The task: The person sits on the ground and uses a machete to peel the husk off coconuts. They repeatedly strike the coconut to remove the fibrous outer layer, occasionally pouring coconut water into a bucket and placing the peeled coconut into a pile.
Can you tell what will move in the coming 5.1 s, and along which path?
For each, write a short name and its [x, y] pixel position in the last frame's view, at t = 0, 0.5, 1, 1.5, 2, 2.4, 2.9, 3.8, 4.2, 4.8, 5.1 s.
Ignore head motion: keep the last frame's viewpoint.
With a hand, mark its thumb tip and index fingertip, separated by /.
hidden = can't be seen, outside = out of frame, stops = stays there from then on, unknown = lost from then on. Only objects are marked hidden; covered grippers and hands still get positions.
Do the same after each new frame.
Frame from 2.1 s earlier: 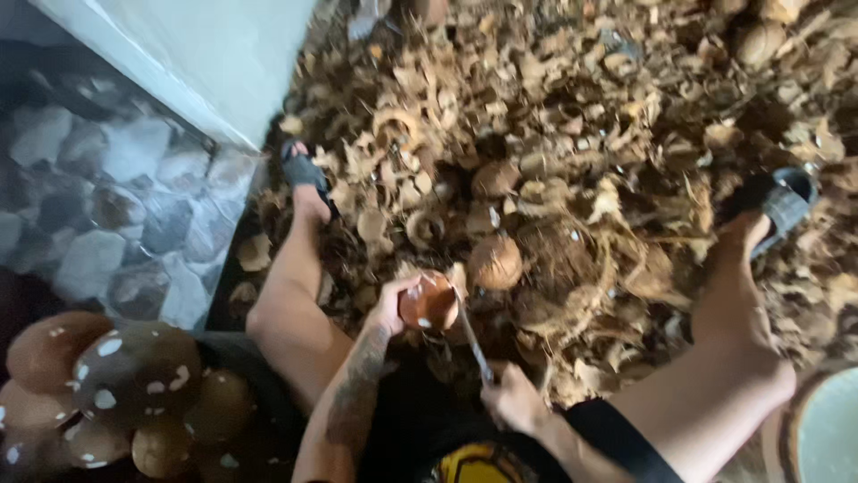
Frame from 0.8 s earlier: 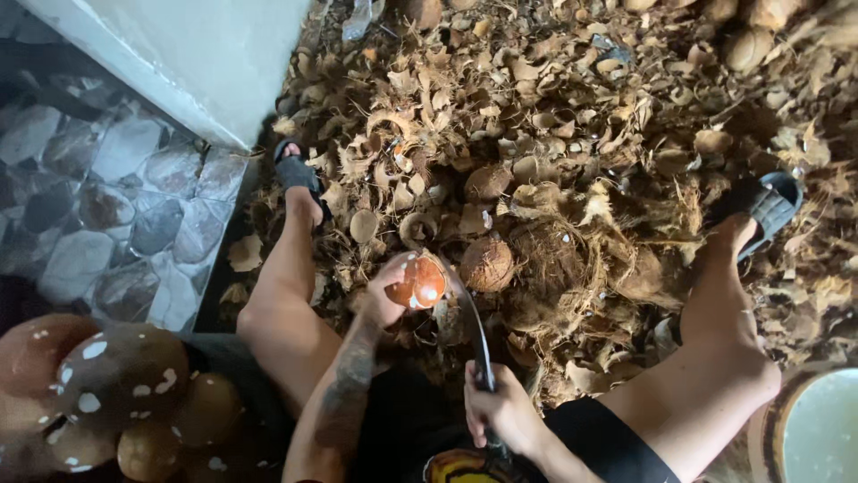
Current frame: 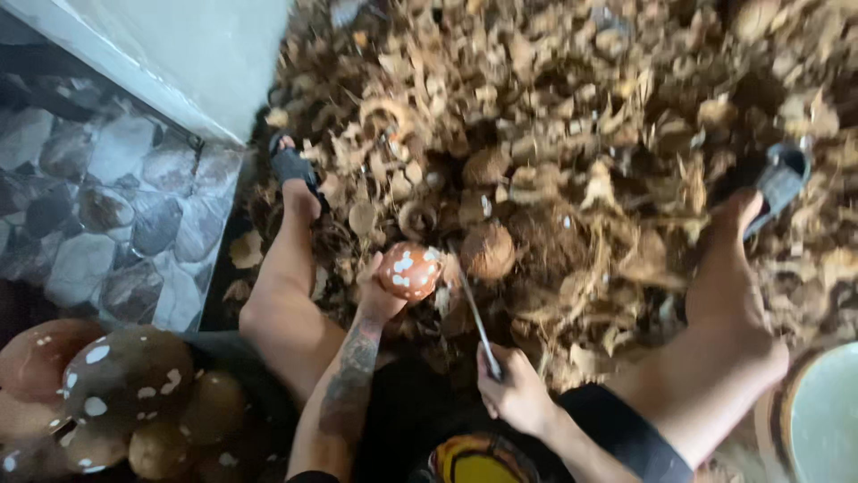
curved machete: [476, 315] [475, 373] [460, 339] [448, 319] [478, 307] [517, 223] [505, 201] [464, 252] stops
reddish peeled coconut with white spots: [409, 271] [413, 279] [411, 278] [407, 276] [412, 278] [412, 273] [413, 276] [356, 256] [26, 477] outside outside
left hand: [379, 254]/[413, 246] [398, 261]/[420, 264] [395, 259]/[414, 257] [382, 255]/[403, 259] [389, 256]/[404, 257] [395, 255]/[408, 255] [397, 254]/[409, 256] [301, 246]/[335, 233] outside/[9, 423] outside outside
right hand: [481, 385]/[486, 387] [486, 389]/[491, 385] [475, 378]/[478, 363] [468, 368]/[474, 366] [481, 354]/[486, 357] [511, 277]/[527, 261] [507, 244]/[528, 225] [378, 271]/[375, 232] [151, 404]/[118, 382] [143, 473]/[103, 450] [171, 464]/[116, 444]

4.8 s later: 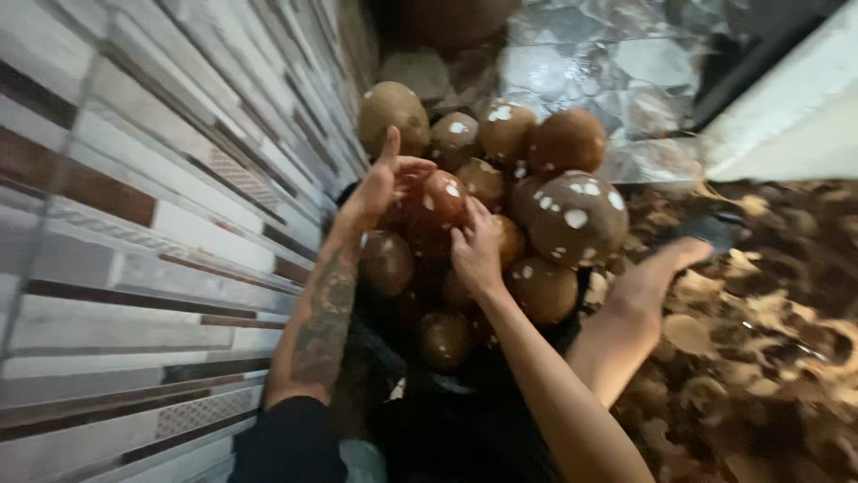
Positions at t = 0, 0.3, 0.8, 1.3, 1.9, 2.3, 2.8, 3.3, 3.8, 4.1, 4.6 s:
reddish peeled coconut with white spots: [436, 203] [437, 199] hidden hidden hidden [567, 303] stops
brown fibrous coconut: hidden hidden hidden outside outside [687, 454] [664, 438] [666, 445] [661, 449] [670, 439] [666, 440]
left hand: [390, 135]/[442, 172] [380, 139]/[432, 168] [610, 135]/[620, 149] outside outside [731, 435]/[715, 444] [712, 438]/[680, 413] [712, 438]/[683, 426] [698, 438]/[683, 429] [700, 422]/[681, 428] [691, 426]/[677, 436]
right hand: [449, 233]/[465, 196] [455, 249]/[468, 203] [816, 461]/[833, 441] outside outside outside outside outside outside outside outside

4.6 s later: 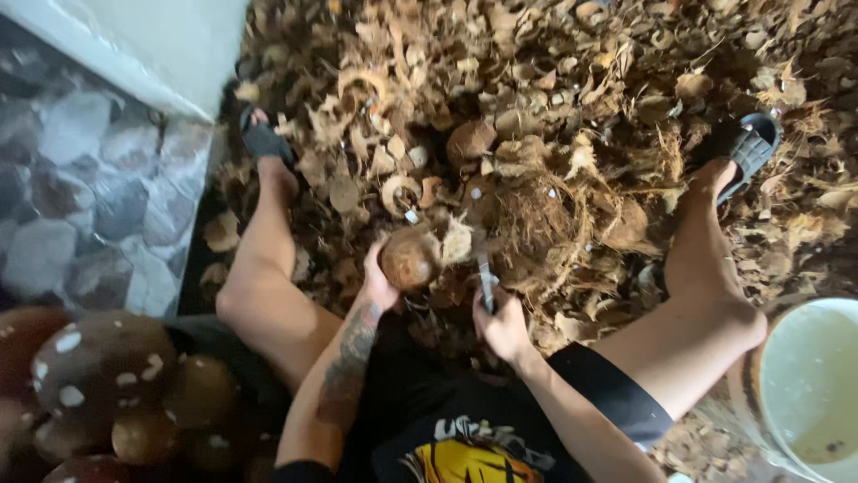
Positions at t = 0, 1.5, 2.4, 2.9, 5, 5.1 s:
curved machete: [484, 275] [545, 156] [622, 186] [479, 286] [446, 297] [457, 305]
brown fibrous coconut: [410, 259] [444, 257] [385, 245] [393, 256] [404, 256] [411, 271]
left hand: [390, 246]/[407, 250] [414, 253]/[454, 232] [342, 227]/[379, 209] [359, 241]/[380, 233] [378, 241]/[398, 242] [380, 245]/[405, 246]
right hand: [475, 311]/[476, 321] [499, 229]/[505, 240] [597, 205]/[615, 202] [466, 348]/[477, 354] [466, 355]/[468, 362] [472, 358]/[477, 369]

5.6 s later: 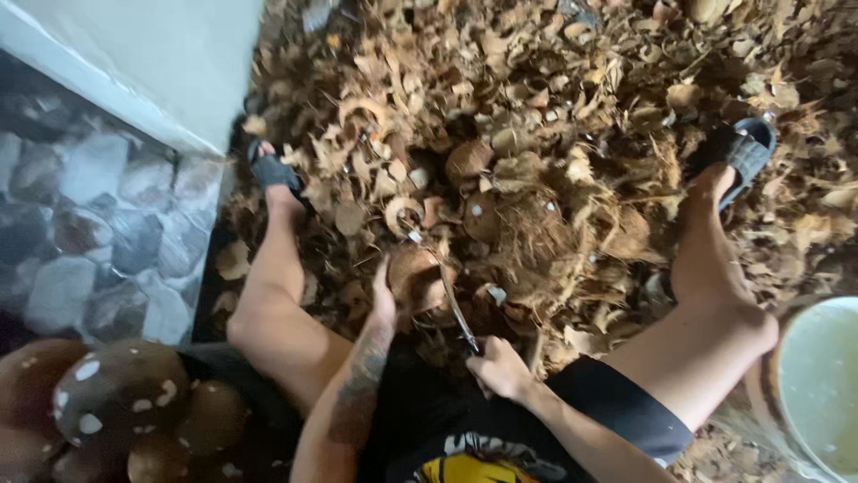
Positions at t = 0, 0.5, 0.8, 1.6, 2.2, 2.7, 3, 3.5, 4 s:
curved machete: [454, 303] [486, 310] [455, 295] [471, 284] [478, 282] [479, 318] [645, 361] [578, 294] [482, 280]
brown fibrous coconut: [416, 274] [399, 257] [416, 268] [394, 258] [398, 260] [407, 274] [410, 274] [402, 266] [402, 267]
left hand: [386, 254]/[415, 267] [379, 243]/[400, 242] [399, 252]/[417, 268] [362, 260]/[399, 238] [365, 257]/[409, 249] [368, 257]/[405, 249] [407, 272]/[398, 244] [384, 255]/[400, 250] [376, 249]/[392, 242]
right hand: [469, 370]/[478, 384] [460, 413]/[477, 424] [469, 359]/[474, 369] [477, 353]/[487, 372] [484, 354]/[485, 358] [478, 364]/[489, 387] [512, 397]/[536, 392] [497, 360]/[501, 369] [477, 359]/[485, 369]

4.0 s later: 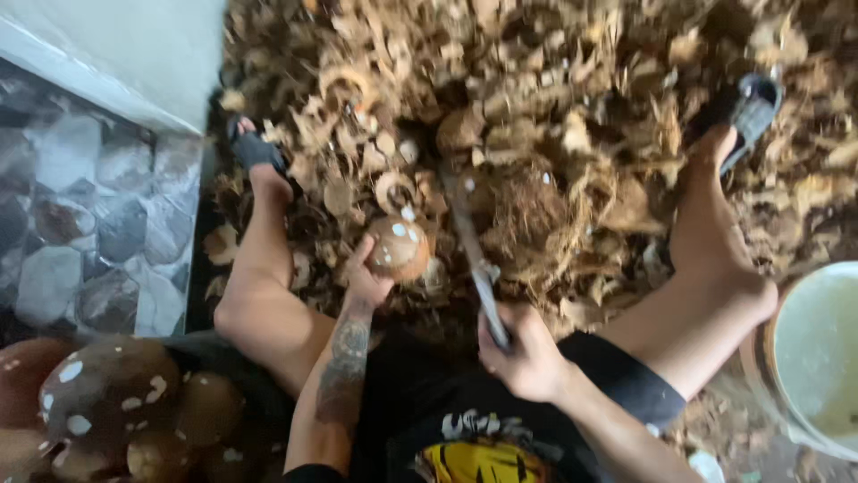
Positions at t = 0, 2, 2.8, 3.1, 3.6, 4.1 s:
curved machete: [476, 262] [464, 292] [447, 284] [548, 202] [457, 279] [446, 278]
brown fibrous coconut: [397, 250] [399, 239] [409, 239] [403, 233] [401, 244] [400, 247]
right hand: [475, 342]/[484, 353] [470, 344]/[480, 361] [459, 354]/[472, 367] [471, 337]/[479, 340] [466, 335]/[478, 352] [471, 335]/[480, 348]

